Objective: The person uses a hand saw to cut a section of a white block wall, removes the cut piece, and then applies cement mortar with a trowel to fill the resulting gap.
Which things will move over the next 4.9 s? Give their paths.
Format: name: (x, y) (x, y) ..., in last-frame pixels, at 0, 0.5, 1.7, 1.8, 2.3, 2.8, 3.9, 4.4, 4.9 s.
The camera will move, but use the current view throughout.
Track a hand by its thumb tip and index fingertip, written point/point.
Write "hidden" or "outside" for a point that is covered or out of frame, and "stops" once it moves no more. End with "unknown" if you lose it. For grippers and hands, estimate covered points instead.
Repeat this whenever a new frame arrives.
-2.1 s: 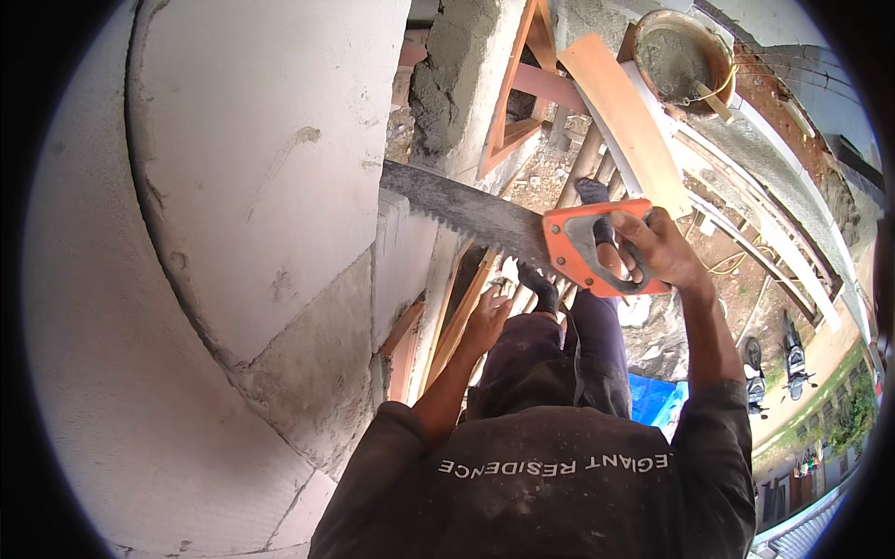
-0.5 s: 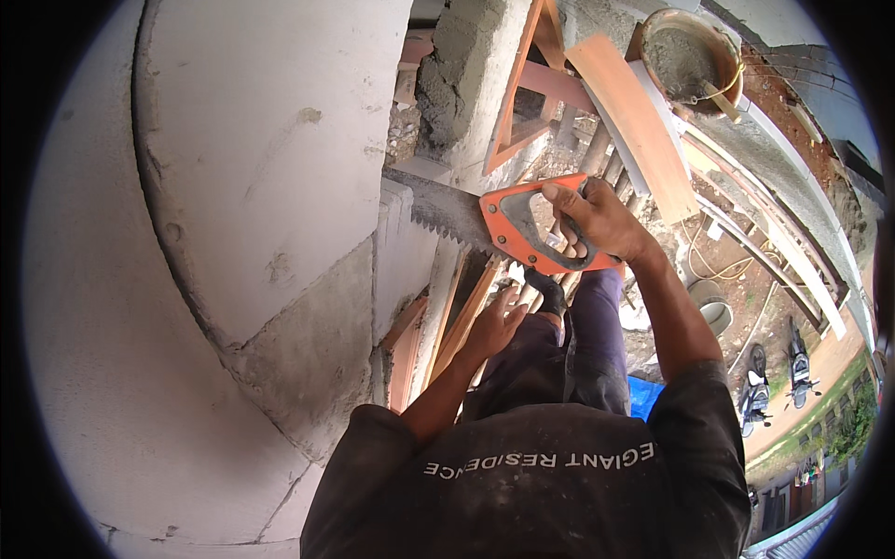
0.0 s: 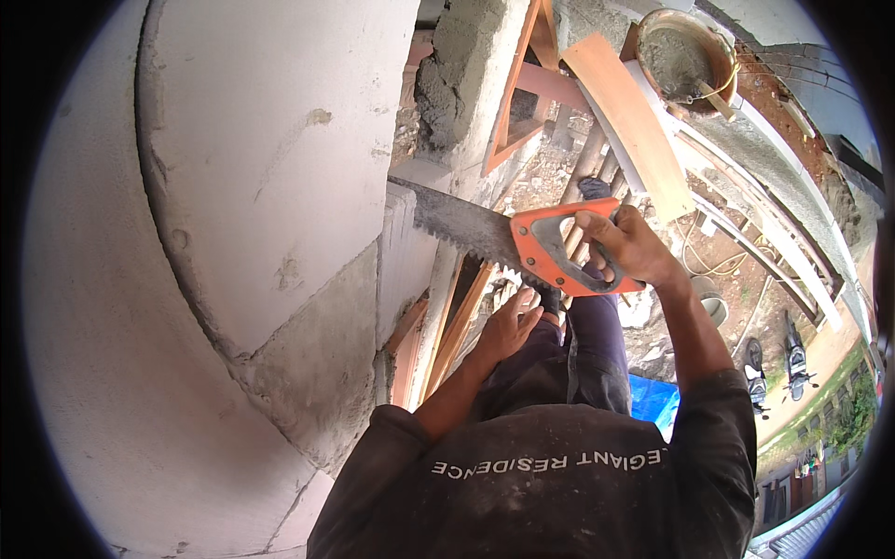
hand saw with orange handle: (484, 233) (547, 255) (547, 226) (501, 198) (488, 189) (495, 204) (492, 210) (479, 208) (486, 215)
left hand: (540, 312)/(530, 290) (543, 311)/(535, 289) (561, 267)/(573, 253) (550, 279)/(550, 262) (525, 301)/(510, 285) (541, 292)/(528, 275) (524, 304)/(514, 291) (526, 296)/(517, 280) (526, 308)/(518, 289)
right hand: (582, 213)/(596, 254) (667, 250)/(658, 277) (678, 231)/(672, 263) (601, 175)/(606, 218) (585, 171)/(600, 209) (590, 193)/(599, 233) (584, 195)/(593, 229) (577, 201)/(588, 237) (573, 193)/(588, 226)

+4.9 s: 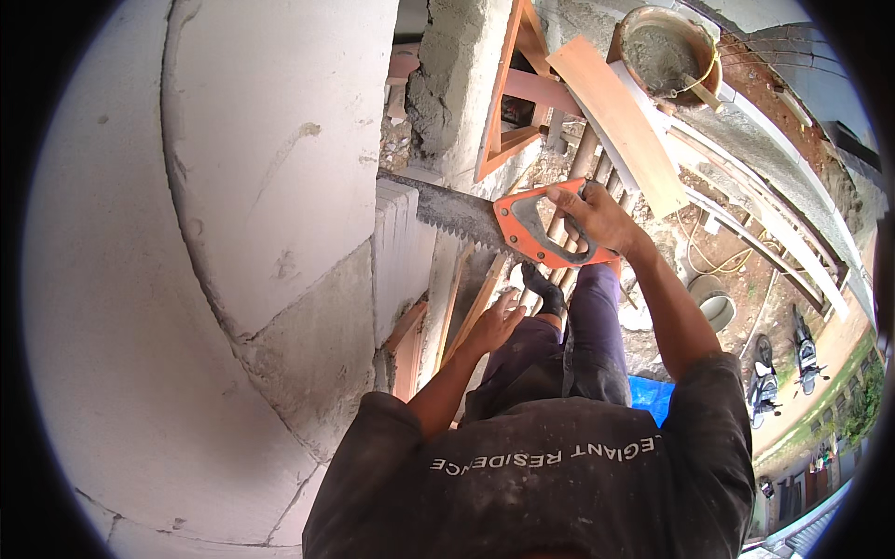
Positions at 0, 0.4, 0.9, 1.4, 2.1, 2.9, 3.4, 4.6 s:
hand saw with orange handle: (471, 219) (534, 242) (512, 241) (534, 212) (528, 211) (533, 226) (506, 216) (517, 226)
left hand: (520, 311)/(513, 293) (503, 320)/(495, 302) (510, 309)/(502, 292) (577, 258)/(587, 253) (581, 283)/(572, 267) (532, 307)/(523, 294) (516, 313)/(506, 303) (526, 315)/(520, 305)
right hand: (553, 193)/(571, 225) (640, 231)/(648, 262) (605, 226)/(619, 262) (668, 228)/(660, 262) (642, 198)/(650, 241) (644, 215)/(638, 250) (595, 205)/(604, 234) (613, 213)/(625, 251)

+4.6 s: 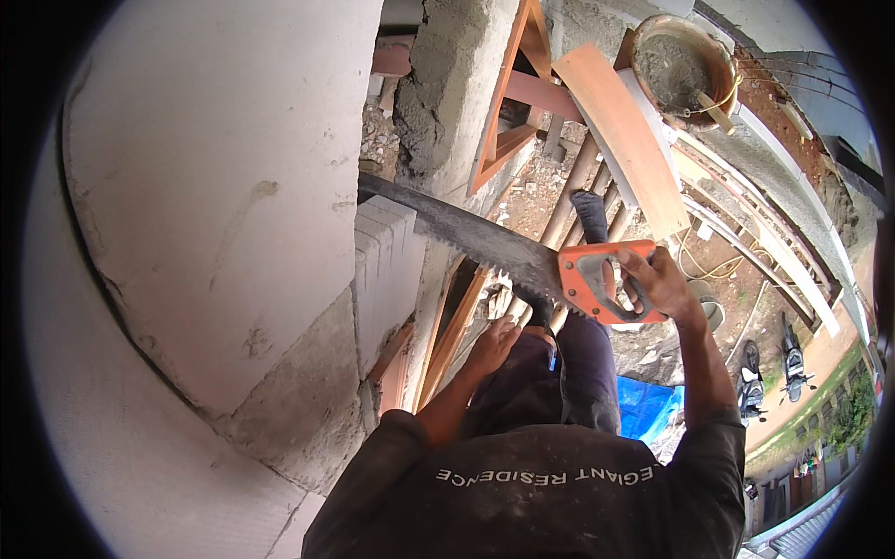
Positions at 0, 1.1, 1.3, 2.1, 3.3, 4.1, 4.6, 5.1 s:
hand saw with orange handle: (515, 256) (468, 229) (531, 272) (496, 253) (463, 193) (474, 202) (474, 194) (479, 207)
left hand: (516, 334)/(510, 322) (500, 328)/(493, 317) (502, 328)/(496, 317) (494, 272)/(509, 262) (546, 315)/(532, 293) (513, 328)/(503, 319) (499, 336)/(491, 327) (516, 314)/(510, 302)
right hand: (620, 251)/(627, 288) (549, 214)/(565, 240) (643, 271)/(639, 302) (593, 249)/(605, 286) (553, 185)/(580, 226) (569, 192)/(589, 231) (569, 170)/(595, 217) (577, 208)/(599, 248)

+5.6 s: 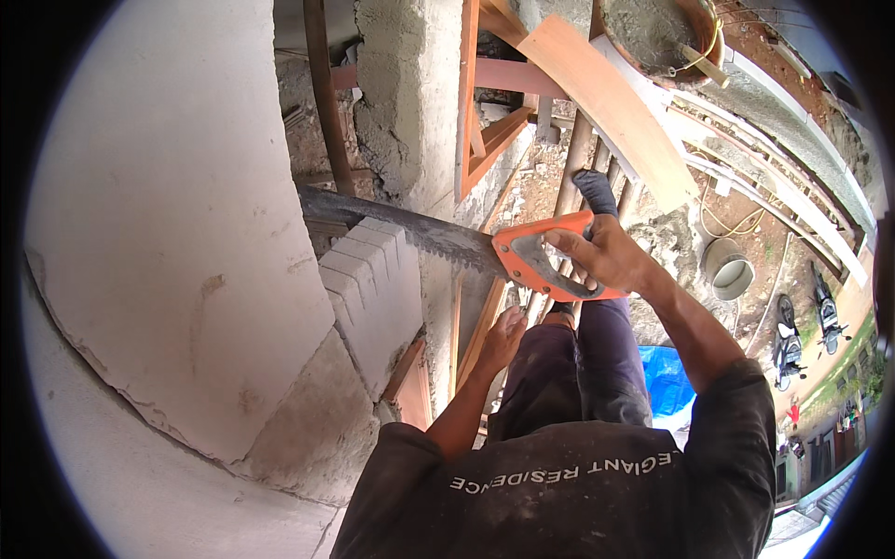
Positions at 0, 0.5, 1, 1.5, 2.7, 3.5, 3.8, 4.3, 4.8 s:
hand saw with orange handle: (457, 245) (463, 252) (499, 261) (518, 270) (521, 244) (492, 226) (481, 244) (457, 244) (430, 247)
left hand: (523, 322)/(516, 308) (524, 319)/(516, 307) (528, 326)/(523, 311) (512, 327)/(505, 316) (577, 280)/(589, 287) (541, 267)/(554, 269) (524, 279)/(540, 280) (493, 272)/(505, 278) (504, 212)/(482, 239)
right hand: (555, 237)/(584, 272) (566, 251)/(588, 280) (618, 261)/(617, 277) (642, 277)/(633, 284) (657, 247)/(651, 262) (629, 244)/(621, 262) (611, 265)/(610, 281) (558, 223)/(585, 255) (535, 247)/(564, 270)

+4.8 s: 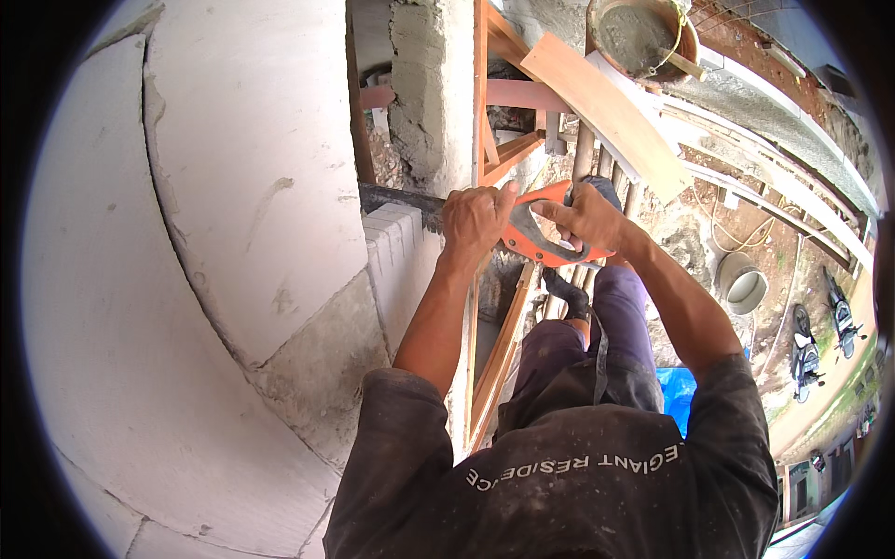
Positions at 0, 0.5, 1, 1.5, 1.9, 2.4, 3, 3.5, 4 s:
hand saw with orange handle: (450, 217) (443, 182) (492, 178) (533, 184) (629, 202) (658, 244) (639, 220) (564, 272) (556, 268)
left hand: (511, 186)/(495, 214) (512, 170)/(498, 176) (454, 232)/(440, 222) (478, 236)/(476, 227) (560, 298)/(560, 282) (502, 291)/(510, 276) (586, 292)/(588, 280) (556, 344)/(564, 312) (539, 363)/(539, 342)
right hand: (538, 211)/(565, 235) (545, 185)/(570, 221) (594, 205)/(587, 219) (648, 262)/(639, 291) (703, 315)/(679, 319) (697, 322)/(678, 328) (617, 310)/(637, 287) (549, 340)/(555, 316) (391, 200)/(415, 178)

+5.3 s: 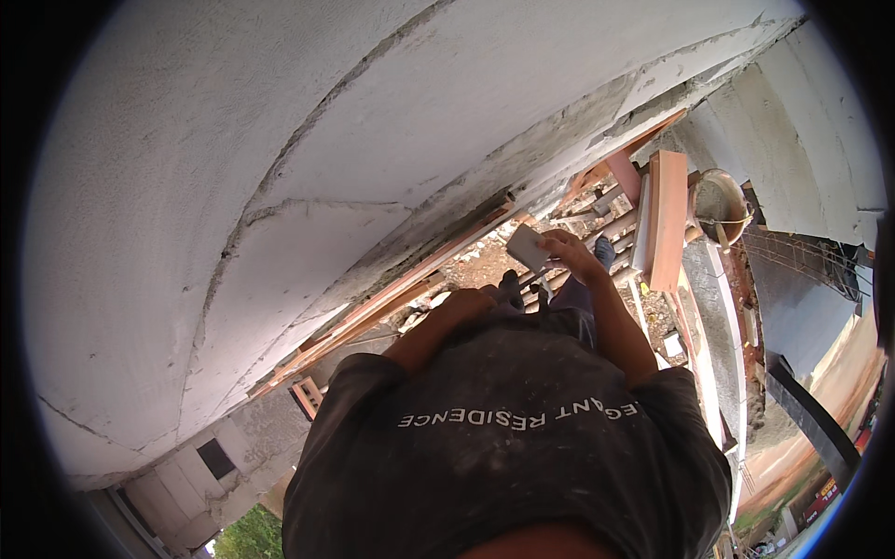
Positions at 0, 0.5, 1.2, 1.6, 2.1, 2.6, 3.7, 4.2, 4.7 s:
hand saw with orange handle: hidden hidden hidden hidden (517, 287) (578, 257) (573, 263) (567, 273) (508, 307)
small white block piece: (527, 247) (481, 238) (486, 225) (490, 219) (497, 212) stops
left hand: (491, 314)/(491, 313) (449, 341)/(453, 340) (443, 338)/(448, 335) (444, 334)/(447, 335) (445, 323)/(454, 319) (516, 284)/(528, 280) (537, 285)/(547, 278) (530, 297)/(541, 289) (489, 322)/(491, 321)
right hand: (543, 242)/(540, 240) (508, 227)/(489, 232) (507, 210)/(484, 222) (512, 209)/(489, 213) (559, 203)/(554, 211) (623, 214)/(621, 216) (571, 115)/(575, 129) (569, 124)/(575, 128) (524, 257)/(513, 247)

